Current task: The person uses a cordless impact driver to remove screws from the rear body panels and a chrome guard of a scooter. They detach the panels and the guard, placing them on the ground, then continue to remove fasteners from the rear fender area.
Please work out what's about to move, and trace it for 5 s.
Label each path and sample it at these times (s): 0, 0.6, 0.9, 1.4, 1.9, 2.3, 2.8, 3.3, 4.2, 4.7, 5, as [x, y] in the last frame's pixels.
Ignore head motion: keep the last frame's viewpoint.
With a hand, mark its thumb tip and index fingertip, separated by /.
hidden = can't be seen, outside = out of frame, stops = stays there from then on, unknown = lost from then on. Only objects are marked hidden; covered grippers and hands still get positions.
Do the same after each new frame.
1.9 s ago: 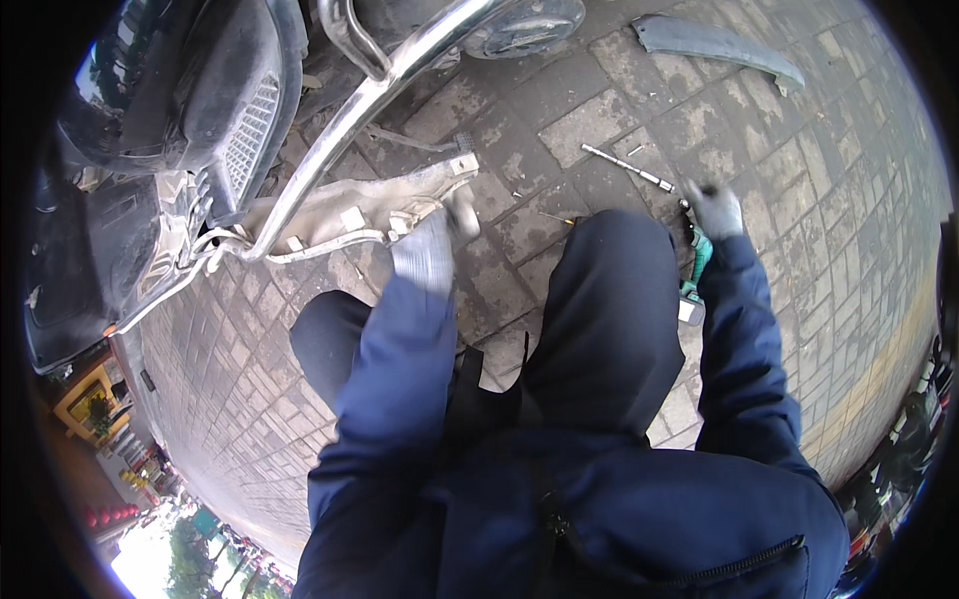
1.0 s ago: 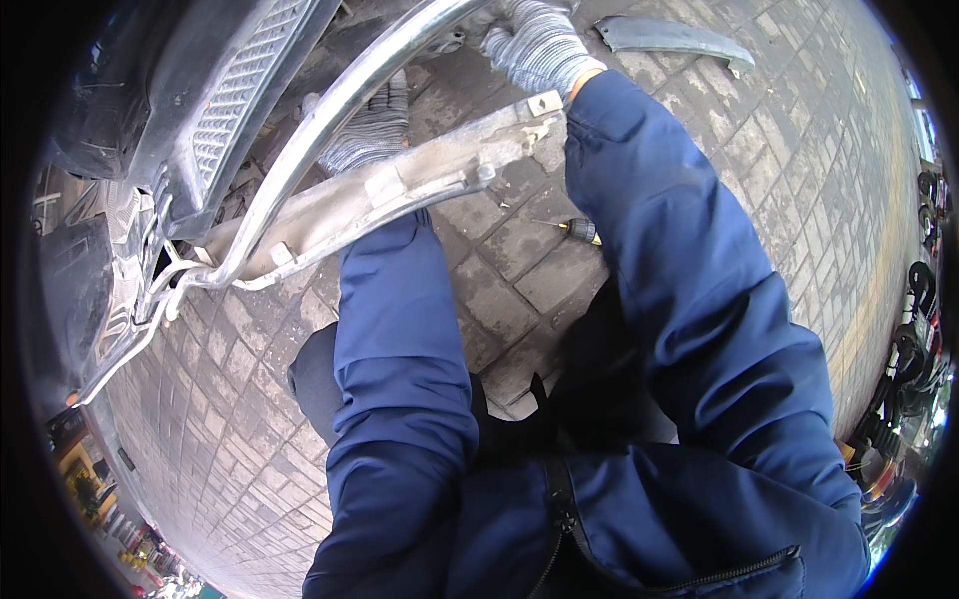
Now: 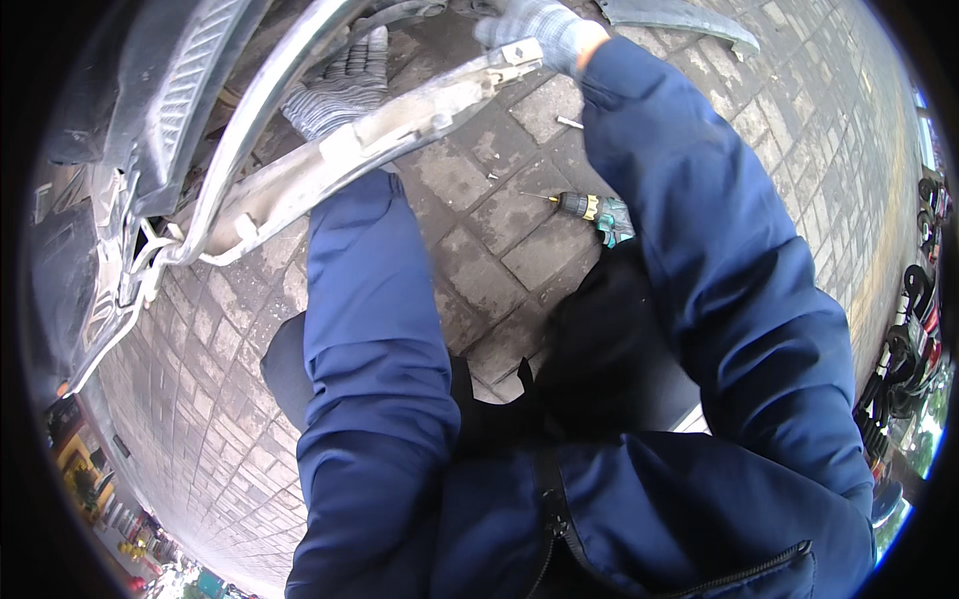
slim steel socket bit: [569, 123] [569, 123] [578, 125] [552, 114] [540, 80] [523, 33] [579, 140] [589, 147] stops
slim steel socket bit: [618, 141] [618, 141] [617, 141] [570, 149] [544, 172] [519, 194] [519, 194] [497, 198] [580, 111] [541, 34] [538, 60]
short steel socket adapter: [646, 152] [646, 152] [624, 160] [581, 176] [560, 197] [542, 215] stops
long off-white scooter side panel: [367, 147] [318, 131] [317, 132] [349, 146] [349, 146] [349, 146] [368, 140] [374, 134] stops
left hand: [280, 67]/[319, 36] [303, 80]/[284, 55] [284, 50]/[316, 40] [516, 121]/[524, 127] [539, 186]/[520, 186] [499, 154]/[489, 156] [306, 70]/[327, 71] [487, 179]/[481, 180] [505, 149]/[506, 155] [529, 177]/[527, 178] [508, 159]/[506, 150]
right hand: [473, 34]/[471, 28] [642, 202]/[647, 198] [630, 160]/[632, 145] [579, 184]/[578, 182] [567, 184]/[560, 175] [518, 37]/[519, 34] [566, 142]/[572, 132] [498, 217]/[504, 210] [569, 135]/[559, 134] [534, 47]/[526, 48] [535, 66]/[525, 71]

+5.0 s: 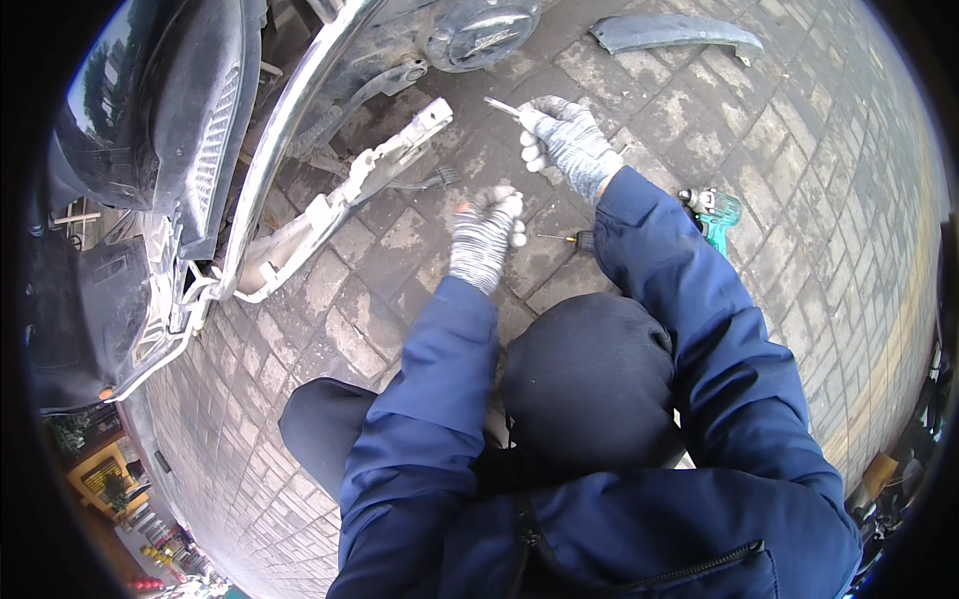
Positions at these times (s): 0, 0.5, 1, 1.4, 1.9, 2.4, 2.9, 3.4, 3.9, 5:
teal cordless drill with bit: [584, 240] [584, 240] [584, 240] [584, 240] [584, 240] [638, 255] [588, 77] [571, 66] [570, 57] [608, 229]
slim steel socket bit: [505, 108] [443, 60] [431, 54] [430, 60] [530, 154] [582, 165] [582, 165] [582, 165] [582, 165] [582, 174]
long off-white scooter side panel: [345, 199] [347, 207] [354, 207] [364, 211] [361, 191] [349, 206] [345, 209] [351, 206] [347, 209] [348, 193]
left hand: [515, 204]/[513, 195] [316, 141]/[334, 130] [295, 132]/[315, 114] [293, 135]/[312, 117] [340, 133]/[382, 102] [287, 144]/[325, 116] [291, 136]/[326, 120] [293, 137]/[324, 121] [292, 130]/[314, 120] [296, 135]/[335, 112]
right hand: [521, 111]/[515, 117] [460, 59]/[462, 63] [467, 50]/[465, 54] [455, 70]/[452, 65] [549, 151]/[547, 142] [634, 307]/[661, 286] [580, 154]/[603, 128] [581, 138]/[598, 114] [587, 125]/[598, 95] [595, 198]/[594, 170]

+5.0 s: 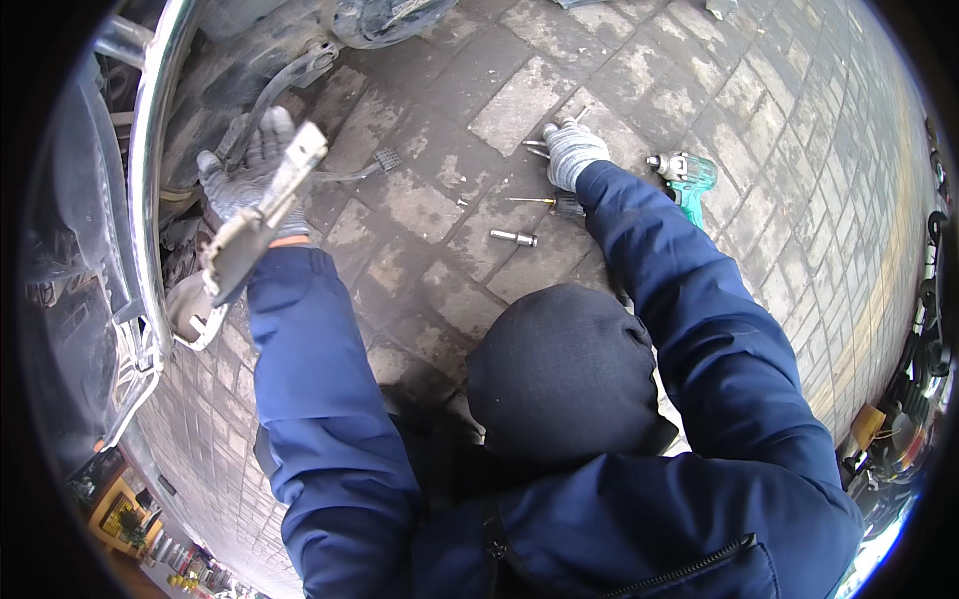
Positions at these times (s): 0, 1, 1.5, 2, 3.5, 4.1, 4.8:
slim steel socket bit: [539, 153] [514, 153] [487, 89] [361, 66] [550, 21] [511, 20] [374, 42]
slim steel socket bit: [536, 144] [509, 146] [481, 148] [416, 100] [485, 104] [497, 124] [412, 41]
long off-white scooter side panel: [247, 232] [237, 249] stops
left hand: [212, 152]/[246, 119] [464, 156]/[474, 154] [481, 153]/[477, 137] [403, 79]/[422, 80] [496, 145]/[486, 140] [501, 161]/[496, 155] [401, 113]/[412, 112]
right hand: [553, 167]/[551, 136] [521, 136]/[510, 132] [477, 120]/[475, 124] [462, 120]/[462, 74] [540, 56]/[527, 48] [499, 58]/[495, 50] [448, 40]/[450, 47]

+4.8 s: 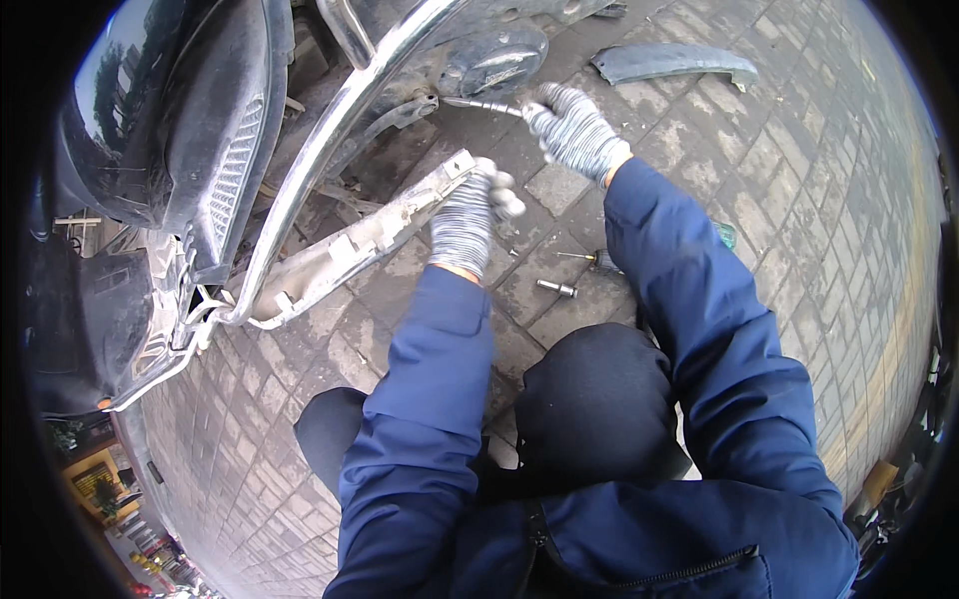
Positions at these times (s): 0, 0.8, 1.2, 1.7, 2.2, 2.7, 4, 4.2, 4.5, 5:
slim steel socket bit: [466, 102] [463, 101] [465, 100] [506, 103] [457, 105] [457, 103] [463, 93] [457, 97] [460, 96] [451, 95]
slim steel socket bit: [508, 109] [512, 99] [516, 97] [535, 100] [511, 102] [509, 99] [515, 89] [510, 90] [510, 92] [502, 92]
curved metal kick-start lever: [378, 126] [381, 126] [382, 127] [356, 148] [383, 128] stops
left hand: [482, 166]/[490, 166] [303, 161]/[325, 146] [310, 163]/[324, 149] [310, 159]/[319, 149] [312, 156]/[316, 141] [306, 160]/[315, 143] [304, 160]/[325, 149] stops
right hand: [524, 110]/[524, 115] [569, 43]/[564, 48] [574, 41]/[558, 50] [578, 42]/[562, 52] [572, 43]/[555, 50] [573, 41]/[555, 49] [595, 58]/[574, 61] [593, 56]/[568, 57] [590, 60]/[567, 62] [577, 39]/[554, 49]

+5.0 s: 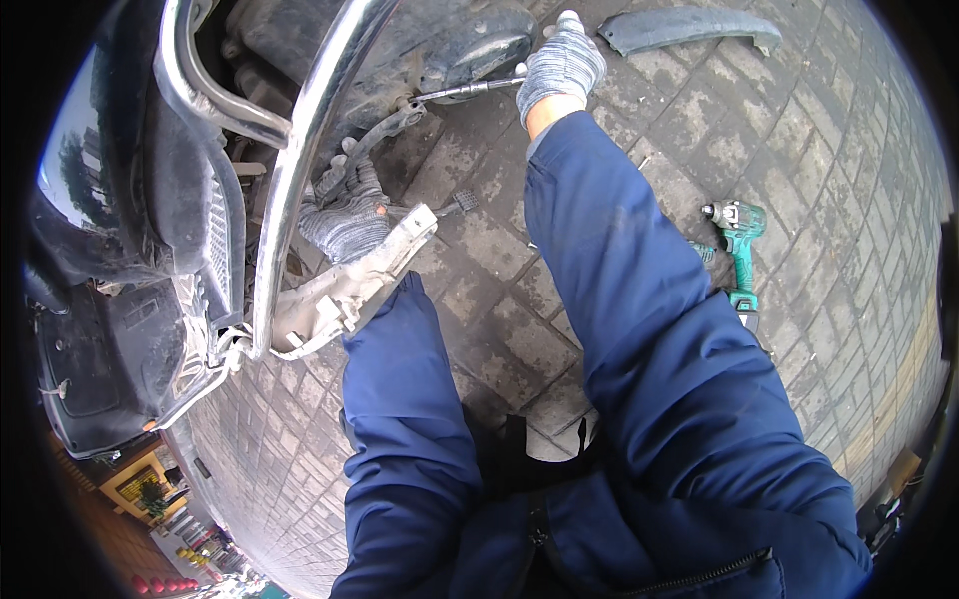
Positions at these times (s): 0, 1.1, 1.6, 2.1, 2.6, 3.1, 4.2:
curved metal kick-start lever: [373, 136] [376, 138] [376, 138] [373, 143] [376, 139] [377, 138] [447, 211]
left hand: [302, 182]/[318, 173] [310, 188]/[316, 166] [305, 180]/[315, 160] [306, 185]/[316, 179] [305, 182]/[312, 174] [307, 181]/[314, 170] [341, 194]/[353, 204]
right hand: [572, 16]/[549, 29] [557, 17]/[541, 27] [558, 13]/[540, 25] [567, 16]/[553, 27] [577, 10]/[560, 21] [566, 5]/[551, 18] [551, 10]/[543, 15]

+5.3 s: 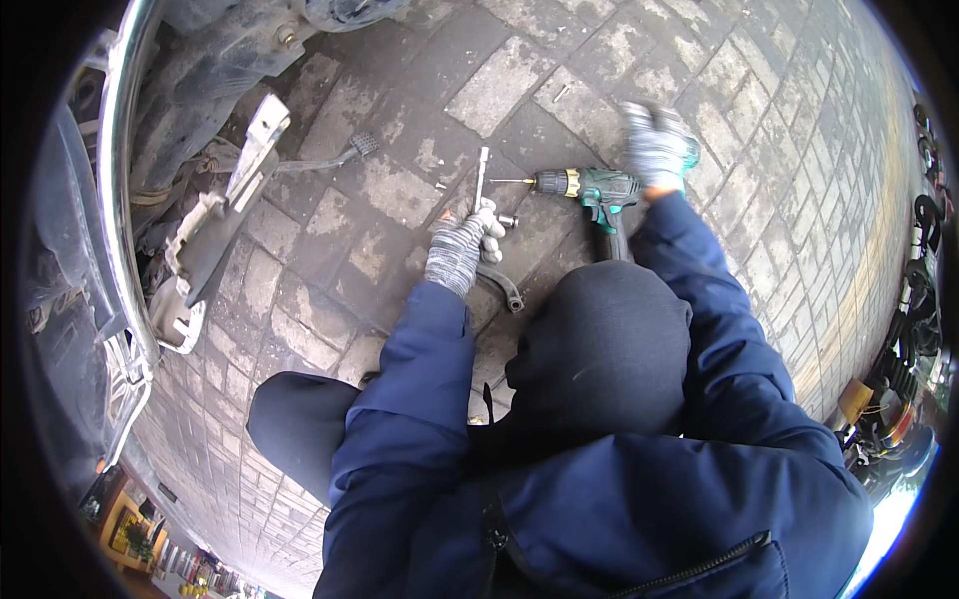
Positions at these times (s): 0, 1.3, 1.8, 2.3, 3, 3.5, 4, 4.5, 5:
teal cordless impact wrench: [685, 154] [577, 225] [576, 217] [565, 241] [605, 218] [607, 210] [648, 229] [646, 237] [694, 223]
slim steel socket bit: [482, 168] [460, 189] [425, 180] [454, 161] [435, 105] [457, 114] [415, 149] [394, 149] [548, 205]
slim steel socket bit: [477, 207] hidden [479, 179] [506, 193] [448, 137] [436, 148] [503, 150] [516, 159] [619, 149]
short steel socket adapter: [506, 220] [506, 220] hidden hidden [493, 163] [517, 164] [542, 167] [551, 174] [642, 168]
left hand: [491, 209]/[493, 207] [486, 211]/[456, 221] [468, 183]/[468, 186] [473, 198]/[489, 182] [476, 135]/[478, 132] [490, 144]/[495, 138] [427, 172]/[438, 167] [400, 165]/[418, 174] [512, 207]/[498, 217]
right hand: [630, 113]/[632, 116] [561, 261]/[569, 248] [553, 260]/[547, 229] [548, 271]/[535, 235] [538, 250]/[526, 217] [536, 243]/[517, 223] [583, 252]/[559, 221] [589, 258]/[575, 228] [649, 239]/[632, 222]

